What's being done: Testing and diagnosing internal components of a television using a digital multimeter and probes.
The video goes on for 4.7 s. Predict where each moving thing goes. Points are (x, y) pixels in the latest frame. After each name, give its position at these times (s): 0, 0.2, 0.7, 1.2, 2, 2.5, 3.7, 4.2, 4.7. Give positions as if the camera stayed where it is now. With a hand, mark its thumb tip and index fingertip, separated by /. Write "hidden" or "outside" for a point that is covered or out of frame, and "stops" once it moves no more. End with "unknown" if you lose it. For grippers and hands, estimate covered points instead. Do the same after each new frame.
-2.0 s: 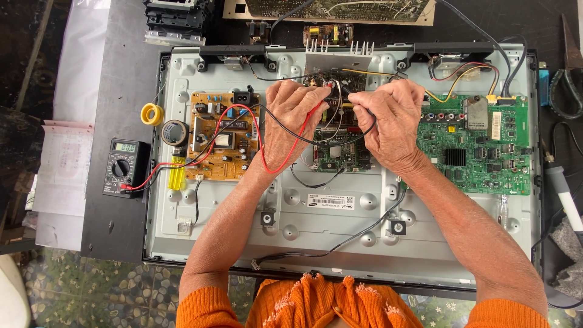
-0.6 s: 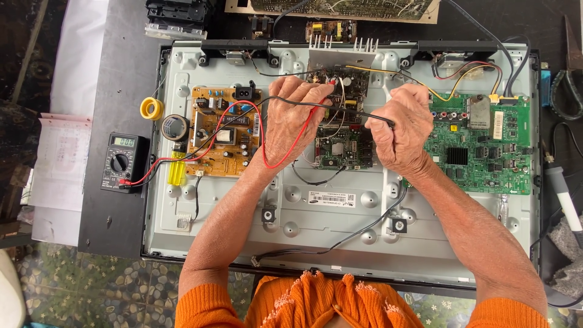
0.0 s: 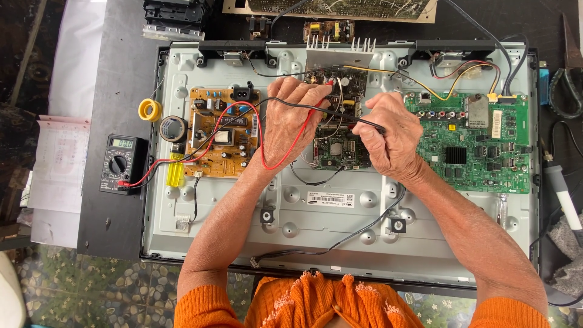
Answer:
black multimeter probe: (373, 126) (371, 128) (352, 137) (351, 136) (378, 157) (377, 152) (358, 168) (361, 167) (359, 172)
right hand: (366, 128)/(357, 133) (361, 131)/(353, 136) (340, 141)/(334, 140) (338, 138)/(333, 139) (361, 158)/(359, 163) (362, 156)/(359, 159) (341, 170)/(339, 165) stops

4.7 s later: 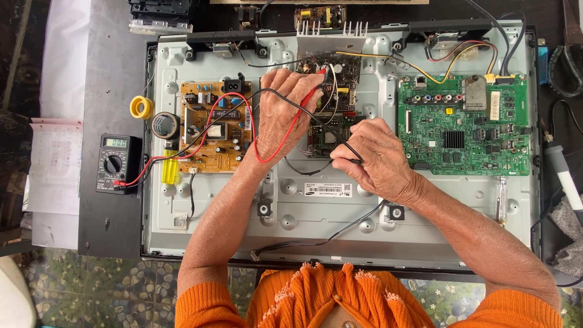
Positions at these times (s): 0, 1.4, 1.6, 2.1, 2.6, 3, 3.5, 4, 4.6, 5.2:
right hand: (334, 158)/(336, 155) (335, 167)/(335, 162) (334, 167)/(335, 162) (333, 168)/(333, 162) stops

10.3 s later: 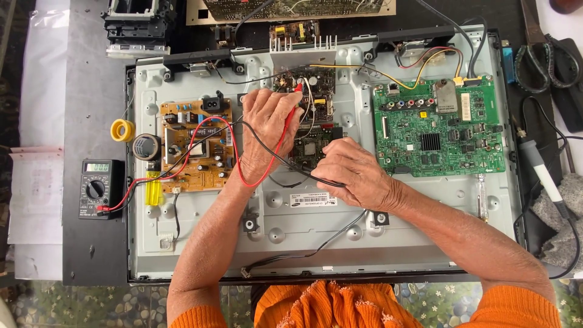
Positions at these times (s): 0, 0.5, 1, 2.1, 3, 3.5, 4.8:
red multimeter probe: (291, 110) (292, 111) (291, 111) (292, 110) (284, 109) (281, 109) (278, 111)
left hand: (301, 108)/(300, 96) (301, 107)/(299, 95) (300, 108)/(299, 96) (301, 109)/(301, 98) (292, 105)/(293, 97) (290, 104)/(292, 96) (288, 104)/(288, 97)

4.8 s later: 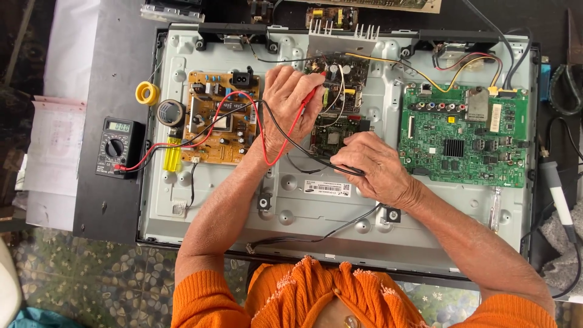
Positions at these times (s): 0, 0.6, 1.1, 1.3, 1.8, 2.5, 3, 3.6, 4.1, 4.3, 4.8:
red multimeter probe: (311, 93) (313, 93) (313, 93) (313, 94) (314, 93) (315, 93) (315, 94) (314, 94) (313, 92) (317, 96) (305, 154)
black multimeter probe: (351, 170) (355, 167) (356, 168) (360, 167) (358, 161) (360, 160) (358, 164) (357, 148) (370, 164) (342, 171) (303, 209)
left hand: (322, 88)/(323, 81) (324, 88)/(325, 83) (324, 88)/(324, 82) (323, 88)/(325, 82) (324, 88)/(326, 83) (325, 89)/(327, 84) (326, 91)/(327, 84) (325, 90)/(327, 82) (323, 88)/(326, 78) (327, 88)/(327, 83) (317, 148)/(323, 139)
right hand: (337, 167)/(334, 160) (339, 164)/(337, 157) (339, 164)/(336, 158) (339, 165)/(336, 159) (338, 160)/(336, 155) (339, 159)/(338, 154) (338, 162)/(336, 156) (349, 152)/(347, 149) (366, 158)/(357, 153) (371, 147)/(359, 157) (348, 146)/(353, 133)

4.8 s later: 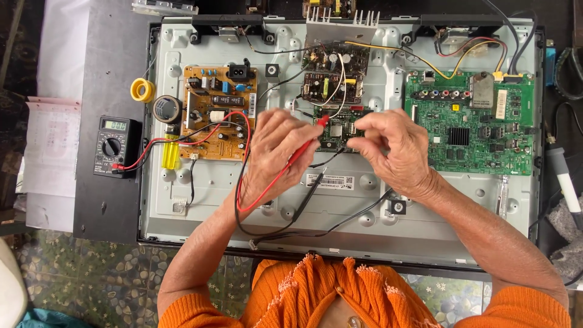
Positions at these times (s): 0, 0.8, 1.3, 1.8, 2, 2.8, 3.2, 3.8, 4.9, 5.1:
red multimeter probe: (306, 145) (335, 175) (301, 213) (306, 192) (342, 141) (331, 184) (336, 174) (334, 187) stops
black multimeter probe: (310, 194) (310, 194) (289, 224) (300, 192) (333, 152) (340, 187) (329, 186) (329, 196) hidden hidden
small dark green circuit board: (341, 129) (341, 129) (341, 129) (341, 129) (341, 129) (341, 129) (341, 129) (329, 123) (347, 144) (340, 140)
left hand: (319, 139)/(325, 129) (299, 135)/(314, 140) (290, 116)/(312, 116) (301, 137)/(322, 129) (299, 157)/(322, 135) (332, 192)/(322, 168) (317, 191)/(319, 177) (324, 200)/(319, 188) (318, 160)/(334, 133) (312, 157)/(329, 136)
right hand: (350, 137)/(355, 123) (340, 179)/(342, 171) (313, 203)/(316, 199) (347, 164)/(341, 161) (369, 140)/(378, 126) (386, 161)/(386, 163) (374, 159)/(380, 166) (323, 145)/(323, 135) (331, 153)/(331, 141) (325, 161)/(322, 147)

